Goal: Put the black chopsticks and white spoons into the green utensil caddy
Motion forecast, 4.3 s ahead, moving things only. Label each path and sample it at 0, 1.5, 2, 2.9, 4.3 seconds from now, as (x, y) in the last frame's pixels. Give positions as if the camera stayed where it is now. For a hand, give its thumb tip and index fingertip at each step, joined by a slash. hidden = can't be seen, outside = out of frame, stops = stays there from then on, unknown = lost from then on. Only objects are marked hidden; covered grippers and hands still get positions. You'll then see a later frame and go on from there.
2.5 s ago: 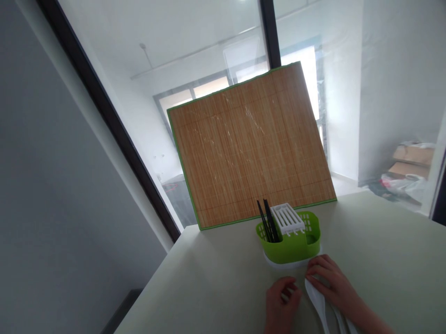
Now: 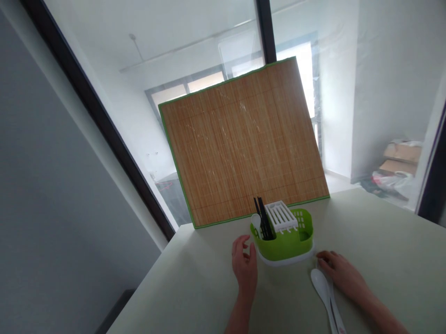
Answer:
white soup spoon: (325, 296) (303, 299) (250, 228) (256, 226) hidden
white soup spoon: (334, 305) (334, 305) (334, 305) (324, 295) (261, 254)
left hand: (251, 245)/(249, 238) (298, 283)/(301, 284) (242, 218)/(242, 217) (250, 224)/(249, 219) (255, 243)/(254, 250)
right hand: (320, 259)/(317, 259) (303, 280)/(295, 269) (320, 259)/(319, 263) (316, 274)/(314, 277) (304, 273)/(299, 264)

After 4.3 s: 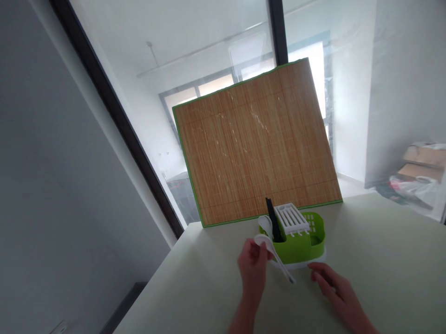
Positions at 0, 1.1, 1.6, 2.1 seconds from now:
white soup spoon: (274, 254) (266, 228) stops
left hand: (265, 244)/(265, 251) (262, 226)/(258, 226) (283, 292)/(282, 300) (287, 299)/(286, 304)
right hand: (316, 279)/(310, 269) (310, 278)/(306, 274) (308, 281)/(305, 280) (314, 270)/(313, 262)

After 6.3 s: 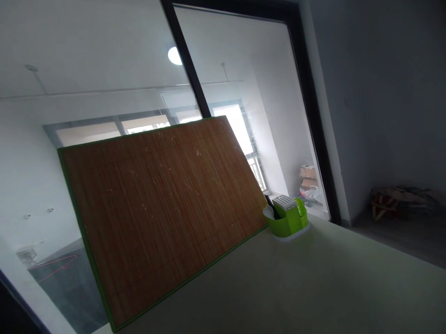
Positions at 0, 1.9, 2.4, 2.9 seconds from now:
green utensil caddy: (287, 221) hidden (271, 245) (242, 307)

